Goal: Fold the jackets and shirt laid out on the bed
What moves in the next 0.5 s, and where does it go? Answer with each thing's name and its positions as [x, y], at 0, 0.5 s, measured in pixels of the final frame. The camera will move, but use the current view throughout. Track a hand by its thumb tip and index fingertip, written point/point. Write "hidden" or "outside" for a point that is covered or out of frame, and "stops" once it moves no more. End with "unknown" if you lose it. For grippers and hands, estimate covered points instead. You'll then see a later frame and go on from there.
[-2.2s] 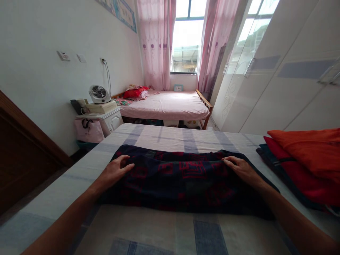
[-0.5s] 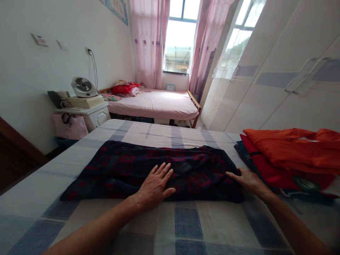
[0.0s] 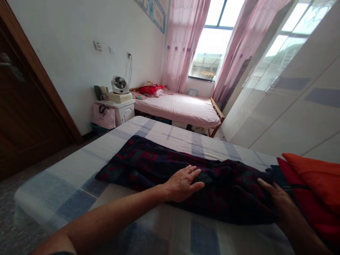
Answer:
dark navy and red patterned garment: [189, 181] [145, 165]
left hand: [205, 186]/[202, 171] [138, 171]/[142, 167]
right hand: [257, 177]/[252, 171] [144, 130]/[144, 133]

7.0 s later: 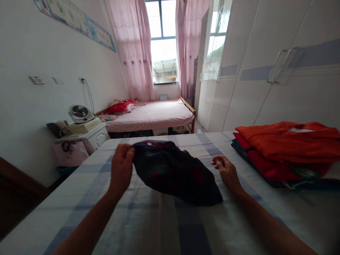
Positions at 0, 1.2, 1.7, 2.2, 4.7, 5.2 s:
dark navy and red patterned garment: [175, 172] [101, 200] [99, 206] [95, 214] stops
orange jacket: [290, 142] [290, 142] [290, 142] [281, 137] hidden hidden
left hand: [132, 149]/[132, 152] [106, 199]/[110, 172] unknown
right hand: [215, 158]/[212, 159] [211, 168]/[209, 166] [211, 167]/[208, 167] [272, 130]/[282, 126] [201, 169]/[198, 168] [201, 170]/[199, 169]

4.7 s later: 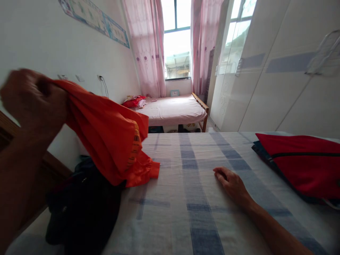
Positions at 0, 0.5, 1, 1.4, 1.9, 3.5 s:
red, white and black zip jacket: [303, 163] [303, 163] [303, 163] [326, 165] [320, 163] [182, 196]
right hand: [216, 173]/[213, 171] [217, 173]/[213, 171] [265, 152]/[262, 144] [331, 157]/outside [301, 142]/[305, 148] [224, 172]/[220, 175]

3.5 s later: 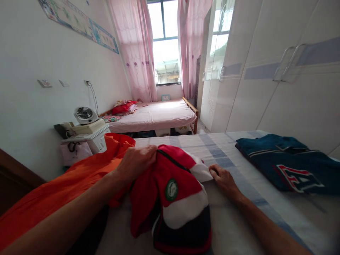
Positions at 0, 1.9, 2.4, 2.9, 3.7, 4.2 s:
red, white and black zip jacket: [170, 195] [70, 190] [66, 190] [58, 190] stops
teal jacket with letter A: [284, 163] [284, 163] [284, 163] [290, 162] [210, 144] [187, 181]
right hand: [211, 170]/[209, 172] [211, 170]/[208, 172] [217, 167]/[213, 167] [273, 149]/[285, 154] [218, 115]/[220, 118] [215, 158]/[210, 164]

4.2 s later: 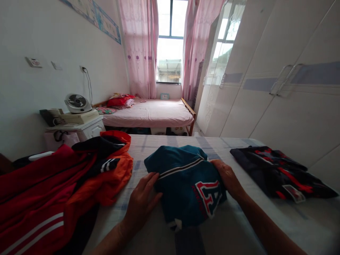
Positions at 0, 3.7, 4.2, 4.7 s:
teal jacket with letter A: [186, 183] [10, 192] stops
black and red jersey shirt: [276, 172] [269, 169] [248, 180] [199, 204]
left hand: [159, 191]/[160, 176] [156, 196]/[160, 192] [154, 194]/[160, 191] [171, 195]/[169, 176]
right hand: [213, 162]/[207, 167] [290, 168]/[288, 174] unknown

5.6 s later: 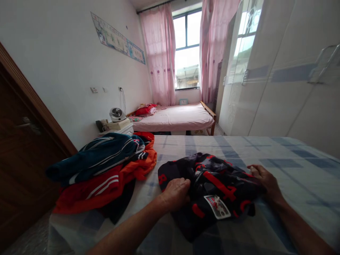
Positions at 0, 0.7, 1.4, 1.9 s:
black and red jersey shirt: [210, 190] [210, 192] [210, 192] [127, 148]
left hand: [187, 197]/[187, 192] [195, 197]/[191, 196] [193, 187]/[190, 182] [124, 73]/[117, 72]

